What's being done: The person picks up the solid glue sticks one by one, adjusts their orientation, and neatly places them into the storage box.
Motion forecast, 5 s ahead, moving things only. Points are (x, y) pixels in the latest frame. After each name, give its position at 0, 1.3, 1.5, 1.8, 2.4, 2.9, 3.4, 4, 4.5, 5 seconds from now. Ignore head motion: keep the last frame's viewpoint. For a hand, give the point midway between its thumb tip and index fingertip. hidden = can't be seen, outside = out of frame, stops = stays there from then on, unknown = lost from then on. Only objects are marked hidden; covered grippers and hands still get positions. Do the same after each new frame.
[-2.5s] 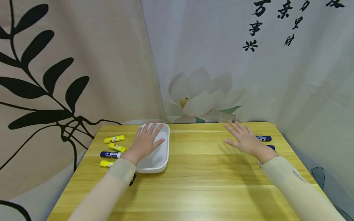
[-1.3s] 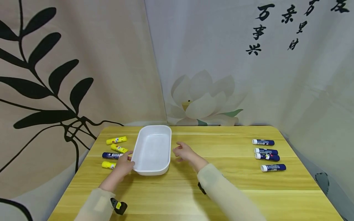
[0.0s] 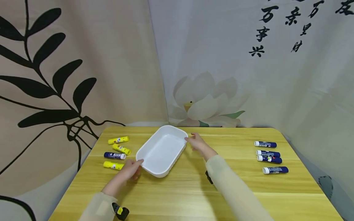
white plastic storage box: (162, 151) (176, 144) (183, 144) (193, 145) (198, 142) stops
left hand: (137, 163) (146, 145) (154, 144) (162, 142) (169, 137) stops
right hand: (185, 136) (198, 136) (206, 138) (215, 141) (220, 139) (219, 140) (219, 141) (220, 140) (241, 148) (266, 169)

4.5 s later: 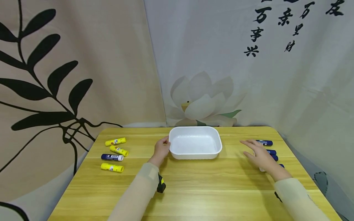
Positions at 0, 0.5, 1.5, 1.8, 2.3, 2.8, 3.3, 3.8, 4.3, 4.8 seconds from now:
blue and white glue stick: (272, 168) (272, 168) (257, 159) (247, 155) (222, 144) (197, 139) (181, 144) (176, 146) stops
right hand: (238, 146) (263, 167) (248, 154) (240, 148) (218, 136) (192, 133) (176, 138) (172, 141) (173, 142) (178, 138)

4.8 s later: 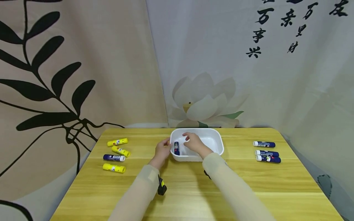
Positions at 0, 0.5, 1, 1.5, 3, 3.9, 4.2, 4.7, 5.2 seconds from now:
blue and white glue stick: (269, 159) (269, 159) (269, 159) (269, 159) (251, 153) (216, 141) (202, 140) (189, 145) (183, 147)
right hand: (180, 139) (207, 137) (247, 151) (260, 158) (245, 147) (212, 134) (198, 134) (184, 139) (179, 143)

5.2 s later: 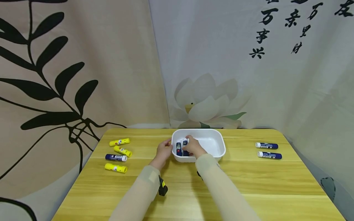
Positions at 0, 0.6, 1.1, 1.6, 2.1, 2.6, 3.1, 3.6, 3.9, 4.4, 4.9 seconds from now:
blue and white glue stick: (270, 155) (270, 155) (270, 155) (270, 155) (270, 155) (270, 155) (269, 156) (262, 152) (254, 150) (246, 149) (231, 148)
right hand: (181, 143) (180, 145) (193, 136) (215, 139) (243, 146) (258, 152) (261, 153) (254, 149) (247, 145) (241, 142) (227, 141)

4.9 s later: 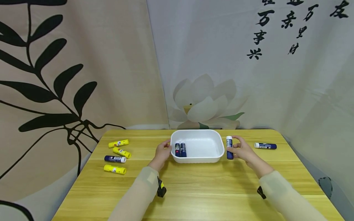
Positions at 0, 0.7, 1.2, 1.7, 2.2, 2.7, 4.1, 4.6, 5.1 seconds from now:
blue and white glue stick: (230, 148) (202, 143) (193, 148) (190, 149) stops
right hand: (226, 141) (198, 137) (188, 145) (184, 146) (185, 145) (195, 139) (253, 146) (256, 144) (258, 145)

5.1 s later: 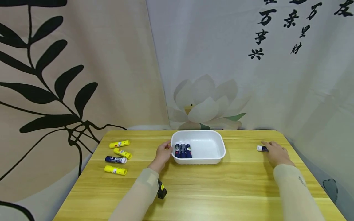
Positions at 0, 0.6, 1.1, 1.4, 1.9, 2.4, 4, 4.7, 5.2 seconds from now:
blue and white glue stick: (267, 149) (264, 152) (259, 146) (256, 147) (244, 148) (225, 145) (193, 150) stops
right hand: (260, 146) (258, 148) (252, 143) (250, 141) (240, 142) (221, 138) (189, 146) (200, 139) (223, 136)

